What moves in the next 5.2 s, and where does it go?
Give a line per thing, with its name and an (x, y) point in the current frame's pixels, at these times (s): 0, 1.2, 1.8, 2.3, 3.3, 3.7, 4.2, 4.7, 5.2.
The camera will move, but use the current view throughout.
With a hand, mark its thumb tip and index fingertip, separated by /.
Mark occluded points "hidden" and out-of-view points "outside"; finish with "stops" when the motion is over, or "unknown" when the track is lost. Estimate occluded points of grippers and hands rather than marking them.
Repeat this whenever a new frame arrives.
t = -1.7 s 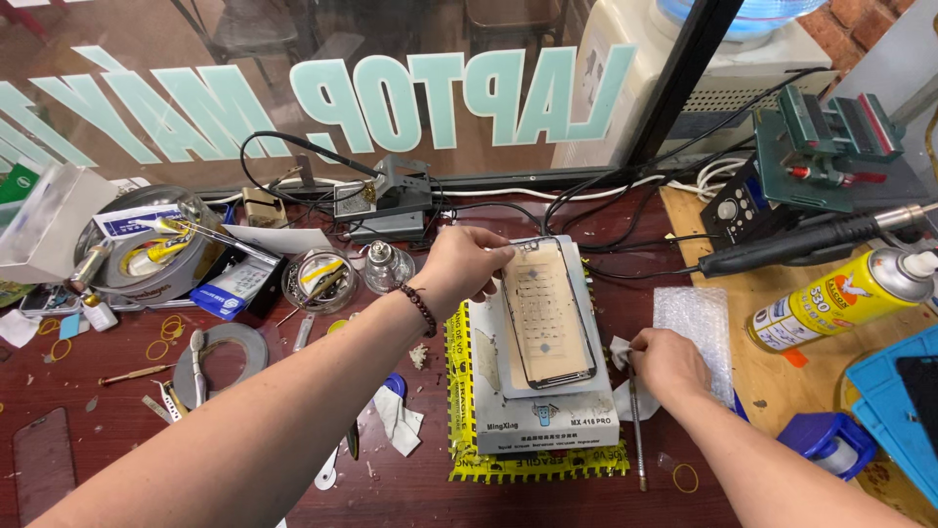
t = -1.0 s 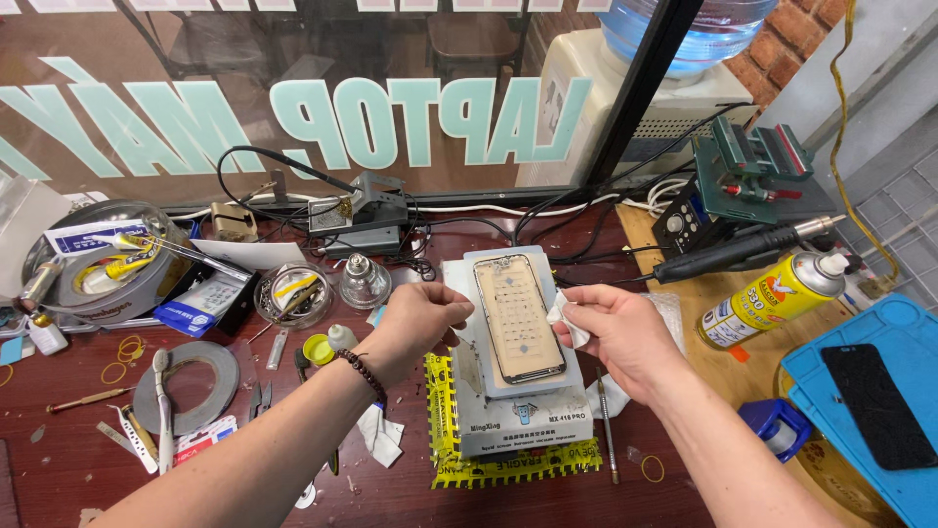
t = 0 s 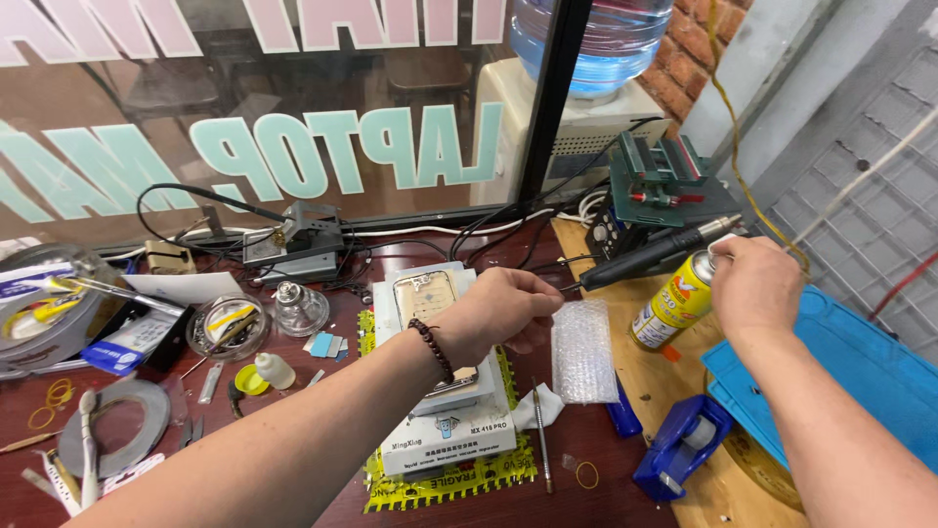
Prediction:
thin black phone bezel frame: (435, 326) (412, 345) (434, 346) (455, 346) (448, 343) stops
small white cleaning wipe: (724, 245) (421, 268) (427, 269) (454, 258) (428, 277) (434, 282) (463, 328) (489, 358) (509, 395)
left hand: (554, 302)/(557, 306) (413, 266)/(417, 267) (422, 261)/(442, 267) (417, 268)/(442, 264) (414, 289)/(411, 284) (414, 291)/(410, 284) (416, 294)/(412, 287) (416, 294)/(412, 286) (419, 291)/(399, 275)
right hand: (720, 258)/(717, 250) (425, 274)/(429, 268) (434, 268)/(440, 262) (455, 250)/(463, 251) (435, 279)/(441, 274) (434, 276)/(443, 274) (453, 312)/(460, 310) (475, 343)/(484, 344) (502, 390)/(511, 388)

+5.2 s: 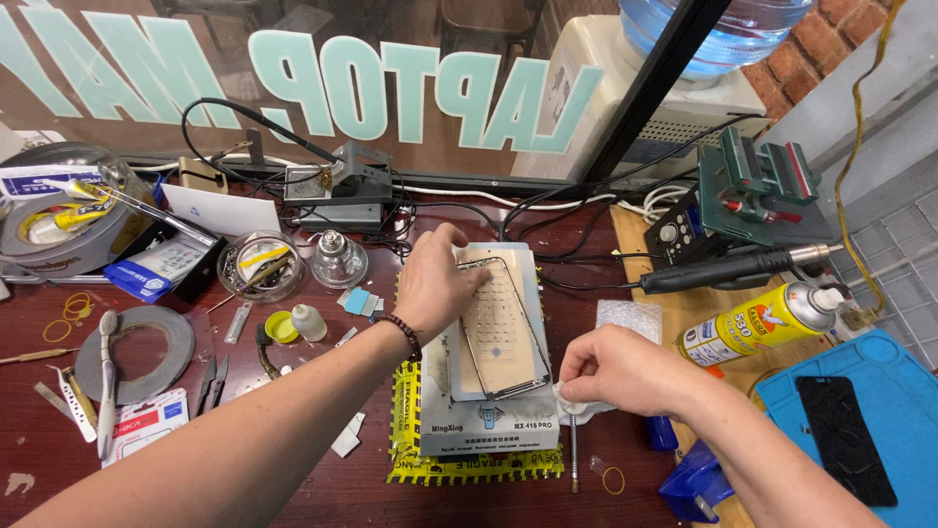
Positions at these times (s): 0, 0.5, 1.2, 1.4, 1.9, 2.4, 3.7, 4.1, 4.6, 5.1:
thin black phone bezel frame: (500, 327) (461, 287) (464, 287) (461, 287) (462, 286) (463, 291) (468, 342) (464, 344) (465, 348) (472, 349)
small white cleaning wipe: (572, 402) (515, 281) (529, 311) (502, 286) (537, 322) hidden hidden hidden hidden hidden
left hand: (486, 272)/(465, 249) (417, 230)/(410, 234) (510, 351)/(489, 271) (511, 354)/(487, 275) (509, 352)/(486, 279) (509, 309)/(487, 286) (480, 288)/(475, 281) (469, 287)/(476, 281) stops
right hand: (566, 396)/(573, 394) (512, 273)/(514, 269) (527, 301)/(530, 297) (510, 287)/(512, 282) (529, 307)/(535, 305) (533, 309)/(531, 309) (494, 276)/(493, 270) (496, 275)/(496, 275) (508, 283)/(508, 283) (525, 279)/(523, 274)

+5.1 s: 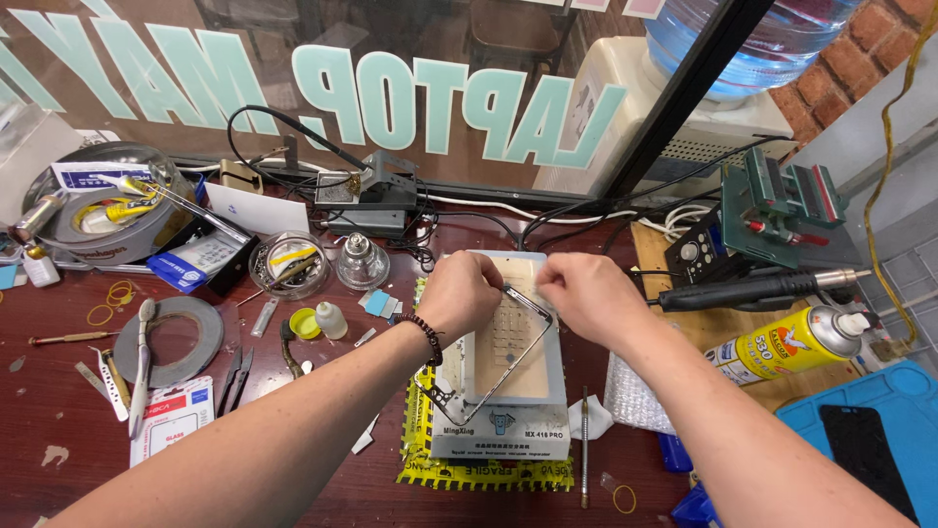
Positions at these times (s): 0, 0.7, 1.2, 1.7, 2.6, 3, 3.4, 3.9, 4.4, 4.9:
thin black phone bezel frame: (487, 353) (484, 352) (486, 353) (491, 330) (512, 340) (507, 343) (512, 333) stops
small white cleaning wipe: hidden hidden hidden (607, 317) hidden hidden hidden hidden (551, 345) (571, 386)
left hand: (489, 292)/(497, 289) (490, 293)/(495, 288) (488, 294)/(496, 288) (491, 256)/(495, 265) (493, 277)/(490, 268) (493, 280)/(491, 273) (487, 271)/(485, 266) stops
right hand: (542, 287)/(541, 282) (521, 278)/(521, 271) (537, 291)/(535, 284) (605, 307)/(608, 305) (520, 270)/(518, 269) (534, 308)/(533, 306) (538, 271)/(539, 266) (560, 352)/(560, 349) (544, 335)/(547, 331) (573, 383)/(575, 378)

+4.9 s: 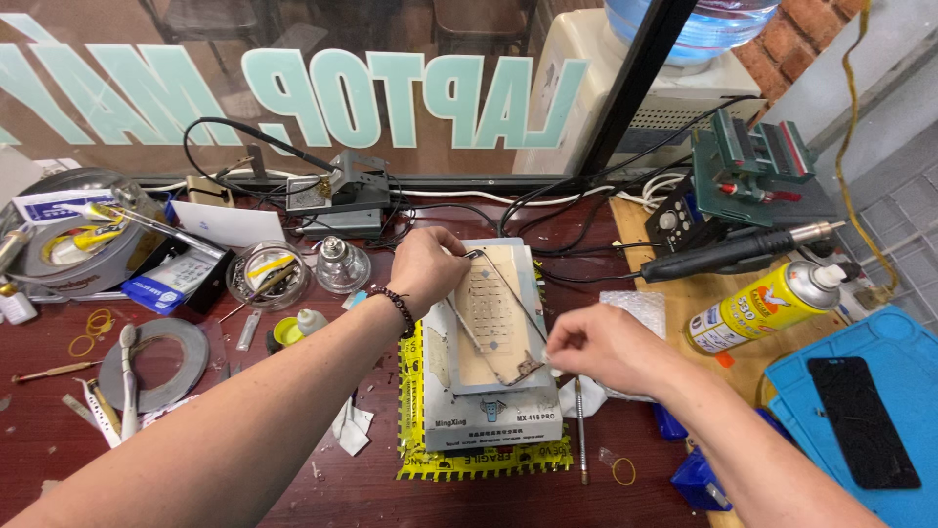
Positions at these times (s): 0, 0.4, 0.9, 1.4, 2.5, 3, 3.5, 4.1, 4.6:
thin black phone bezel frame: (491, 317) (497, 316) (494, 316) (495, 312) (534, 276) (527, 273) (529, 280) (530, 274) (537, 268)
small white cleaning wipe: (554, 367) (520, 335) (548, 319) (573, 304) (590, 380) stops
left hand: (466, 264)/(460, 257) (467, 265)/(460, 260) (467, 265)/(461, 259) (463, 259)/(454, 258) (487, 294)/(512, 304) (484, 302)/(508, 303) (491, 307)/(511, 310) (489, 303)/(510, 306) (520, 264)/(521, 256)
right hand: (557, 364)/(560, 359) (523, 336)/(522, 332) (508, 359)/(502, 355) (578, 287)/(579, 277) (594, 259)/(578, 270) (601, 272)/(587, 275) (594, 247)/(582, 261) (585, 253)/(576, 266) (583, 228)/(570, 238)

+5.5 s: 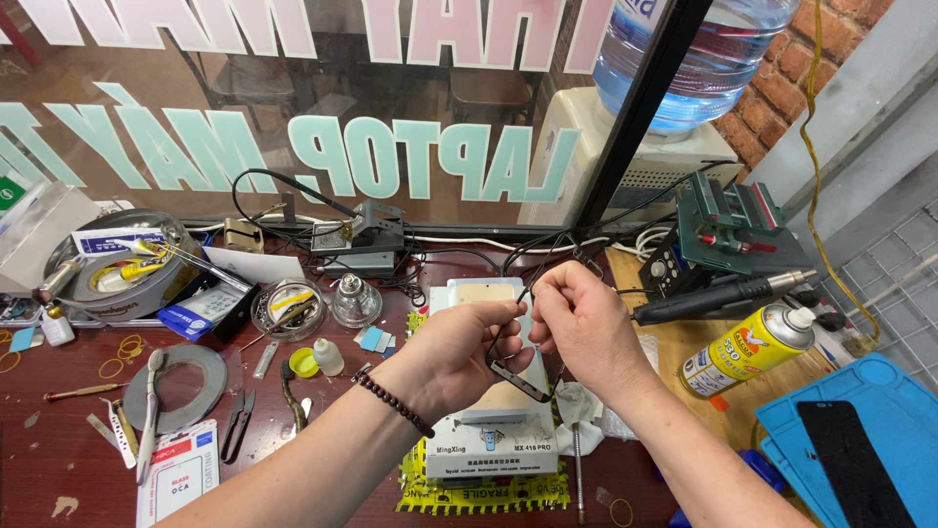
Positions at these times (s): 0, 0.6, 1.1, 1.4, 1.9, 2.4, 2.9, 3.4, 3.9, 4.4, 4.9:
thin black phone bezel frame: (539, 320) (540, 321) (536, 317) (538, 316) (530, 313) (521, 307) (524, 311) (543, 321) (540, 323) (537, 315) (540, 311)
left hand: (513, 305)/(514, 314) (509, 314)/(513, 319) (503, 313)/(505, 317) (504, 311)/(509, 313) (495, 308)/(505, 312) (492, 302)/(493, 305) (492, 304)/(498, 308) (514, 309)/(517, 314) (517, 313)/(519, 319) (508, 303)/(512, 311) (505, 304)/(510, 309)
right hand: (540, 288)/(537, 301) (525, 317)/(525, 329) (536, 287)/(523, 296) (541, 285)/(528, 297) (534, 299)/(520, 314) (549, 294)/(546, 300) (592, 298)/(595, 302) (529, 295)/(525, 278) (532, 297)/(539, 297) (536, 288)/(540, 293) (634, 253)/(625, 274)

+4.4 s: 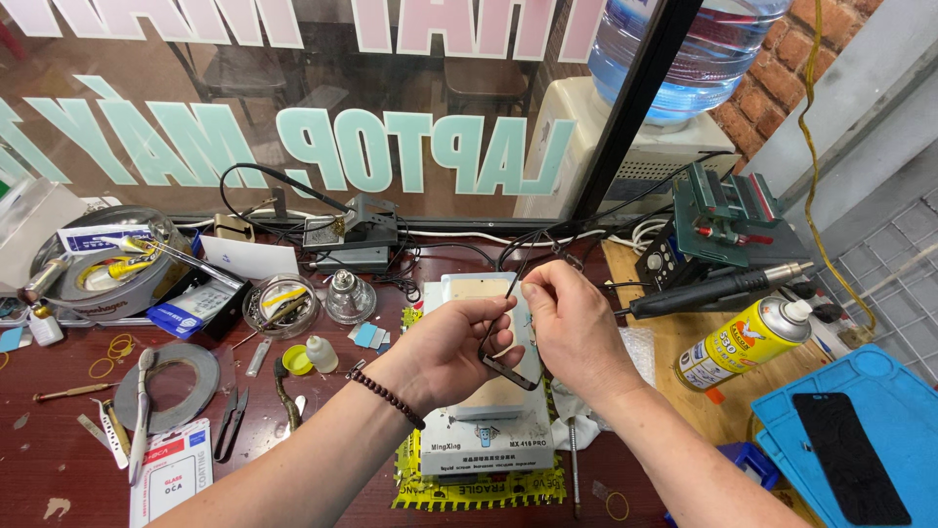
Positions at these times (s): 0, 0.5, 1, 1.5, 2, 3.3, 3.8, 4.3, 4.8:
thin black phone bezel frame: (531, 311) (534, 307) (536, 307) (541, 302) (543, 314) (549, 296) (527, 282) (525, 277) (531, 282)
left hand: (502, 299)/(505, 307) (499, 300)/(503, 305) (502, 299)/(510, 305) (522, 334)/(526, 330) (513, 310)/(519, 310) (484, 317)/(503, 305) (481, 314)/(489, 305) (480, 313)/(489, 301) (486, 317)/(494, 307)
right hand: (530, 284)/(534, 289) (630, 247)/(620, 269) (605, 272)/(592, 270) (623, 267)/(613, 253) (622, 274)/(616, 261) (592, 270)/(576, 272) (575, 281)/(569, 268) (574, 307)/(568, 294) (578, 269)/(572, 272)

